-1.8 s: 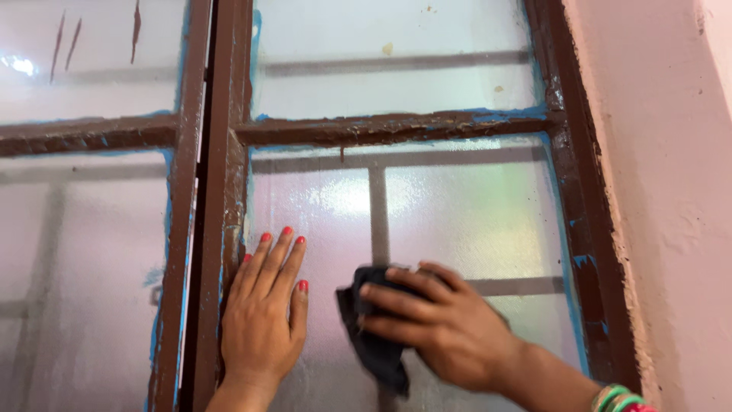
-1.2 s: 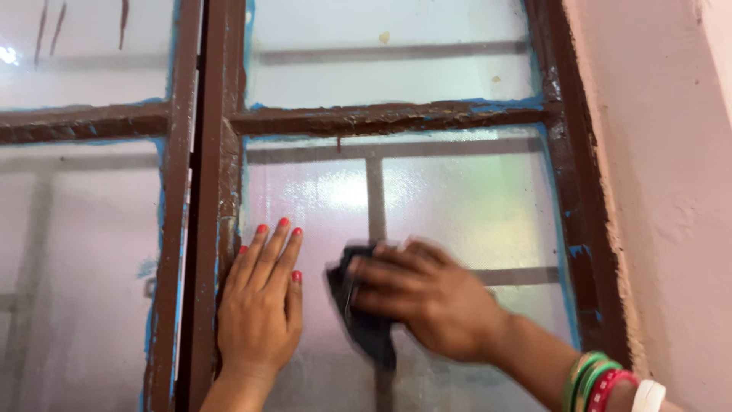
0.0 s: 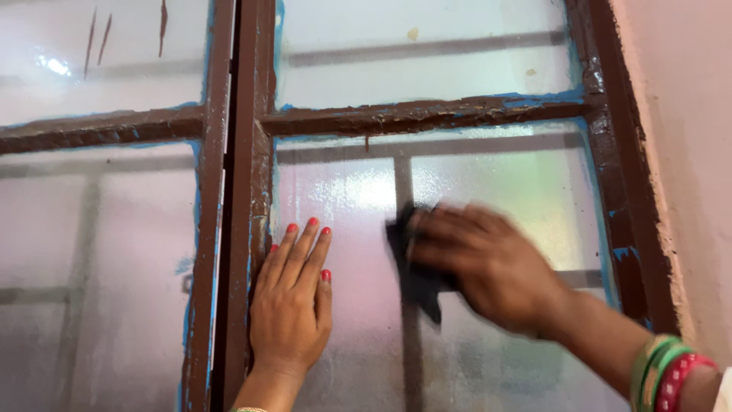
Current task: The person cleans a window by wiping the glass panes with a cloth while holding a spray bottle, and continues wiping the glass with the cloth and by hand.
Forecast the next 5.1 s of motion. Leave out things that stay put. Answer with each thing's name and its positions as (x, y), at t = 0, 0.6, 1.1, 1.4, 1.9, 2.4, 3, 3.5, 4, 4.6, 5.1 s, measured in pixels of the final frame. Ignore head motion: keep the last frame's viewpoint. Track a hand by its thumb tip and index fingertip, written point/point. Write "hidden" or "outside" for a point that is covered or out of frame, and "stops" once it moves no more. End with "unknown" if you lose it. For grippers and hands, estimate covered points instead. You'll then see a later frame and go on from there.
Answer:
dark cloth rag: (426, 261) (402, 276) (419, 362) (460, 247) (470, 226) (444, 226) (464, 209) (330, 272) (341, 268) (337, 256) (326, 248)
left hand: (321, 272)/(325, 231) (322, 271)/(326, 230) (320, 273)/(322, 229) (320, 273)/(322, 230) (318, 273)/(322, 233) (319, 277)/(322, 234) (329, 275)/(323, 232) (369, 311)/(327, 237) (356, 289)/(339, 215) (349, 273)/(325, 205) (329, 258)/(330, 189)
right hand: (451, 271)/(412, 257) (433, 288)/(395, 269) (458, 372)/(407, 365) (478, 256)/(450, 228) (489, 224)/(460, 195) (464, 226)/(438, 192) (475, 210)/(470, 172) (376, 231)/(360, 197) (391, 240)/(373, 206) (395, 242)/(375, 208) (396, 245)/(375, 206)

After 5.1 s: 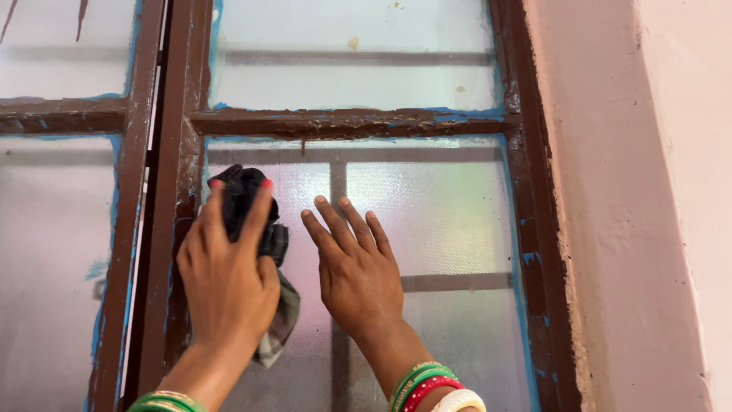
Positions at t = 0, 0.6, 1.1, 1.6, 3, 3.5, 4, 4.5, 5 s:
dark cloth rag: (257, 252) (265, 272) (265, 259) (252, 238) (288, 304) (288, 286) (281, 301) (265, 260) (246, 254)
left hand: (262, 262)/(263, 192) (301, 267)/(274, 220) (293, 255)/(273, 209) (284, 233)/(252, 176) (309, 308)/(295, 244) (302, 288)/(289, 227) (293, 290)/(280, 230) (281, 253)/(249, 199) (268, 249)/(240, 192)

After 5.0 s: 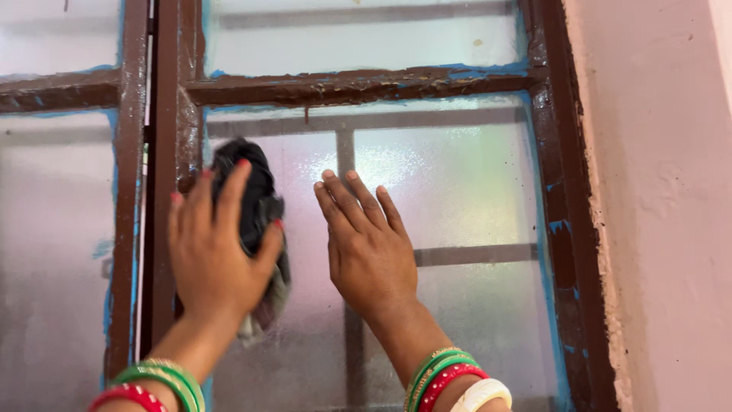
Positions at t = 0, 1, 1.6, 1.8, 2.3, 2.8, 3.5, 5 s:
dark cloth rag: (252, 229) (258, 212) (278, 238) (267, 197) (278, 218) (291, 223) (303, 238) (281, 226)
left hand: (275, 224)/(242, 164) (293, 225)/(264, 157) (302, 244)/(285, 177) (301, 201)/(261, 137) (309, 222)/(289, 158) (321, 225)/(303, 155) (330, 241)/(307, 175) (300, 225)/(291, 160)
right hand: (335, 226)/(319, 184) (338, 227)/(321, 184) (333, 224)/(318, 179) (337, 215)/(342, 166) (355, 206)/(363, 160) (359, 208)/(365, 164) (363, 209)/(365, 166) (364, 215)/(363, 172)

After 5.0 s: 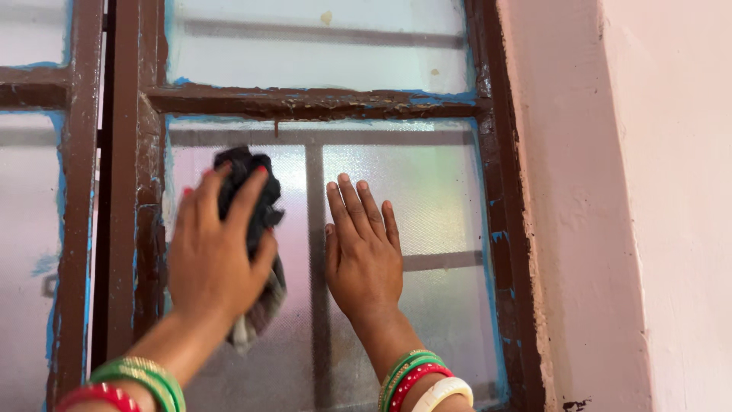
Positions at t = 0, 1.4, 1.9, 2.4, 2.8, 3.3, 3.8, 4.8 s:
dark cloth rag: (252, 238) (282, 304) (266, 251) (253, 236) (269, 294) (283, 315) (271, 273) (322, 188)
left hand: (270, 236)/(262, 173) (293, 321)/(302, 263) (291, 255)/(281, 195) (279, 245)/(280, 183) (287, 312)/(305, 248) (290, 341)/(302, 280) (299, 271)/(275, 212) (270, 246)/(269, 197)
right hand: (334, 226)/(333, 186) (336, 234)/(332, 193) (336, 234)/(330, 193) (338, 234)/(331, 194) (335, 234)/(329, 194) (338, 236)/(331, 195) (338, 236)/(330, 196) (308, 210)/(328, 149)

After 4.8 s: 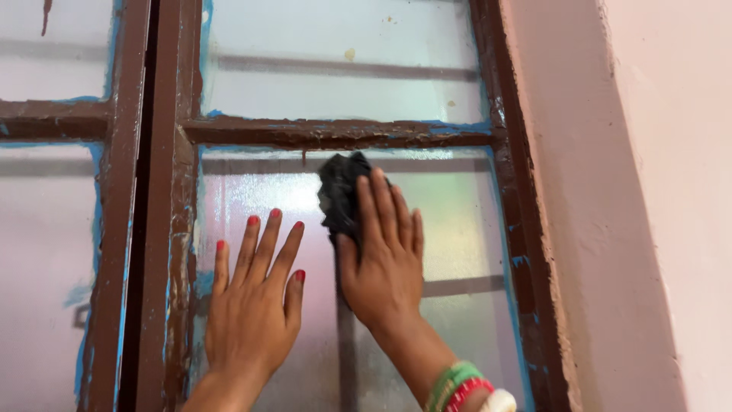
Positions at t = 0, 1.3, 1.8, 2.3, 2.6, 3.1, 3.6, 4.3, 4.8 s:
dark cloth rag: (352, 215) (335, 270) (337, 292) (348, 300) (406, 249) (394, 244) (401, 233) (383, 290) (375, 283)
left hand: (301, 273)/(301, 224) (299, 278)/(297, 232) (299, 280)/(299, 235) (294, 282)/(295, 237) (293, 288)/(295, 243) (293, 286)/(296, 240) (291, 288)/(296, 243) stops
right hand: (338, 237)/(360, 178) (334, 292)/(331, 244) (341, 316)/(333, 270) (354, 323)/(351, 270) (391, 257)/(398, 213) (382, 248)/(391, 208) (393, 231)/(397, 191) (390, 296)/(385, 249) (382, 296)/(396, 234)

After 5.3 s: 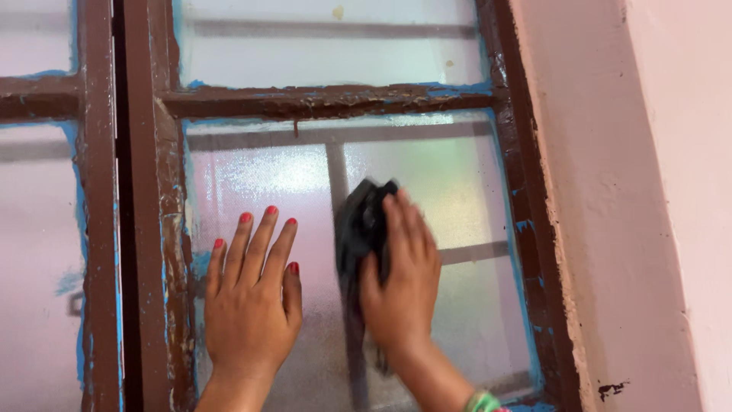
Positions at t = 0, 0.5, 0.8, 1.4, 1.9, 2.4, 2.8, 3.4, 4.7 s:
dark cloth rag: (366, 254) (376, 260) (346, 261) (361, 246) (341, 252) (338, 263) (362, 293) (354, 285) (389, 228)
right hand: (370, 259)/(390, 197) (382, 261)/(393, 202) (362, 265)/(352, 207) (377, 243)/(375, 183) (355, 250)/(343, 194) (358, 261)/(343, 208) (379, 287)/(370, 229) (379, 289)/(361, 233) (397, 225)/(386, 173)

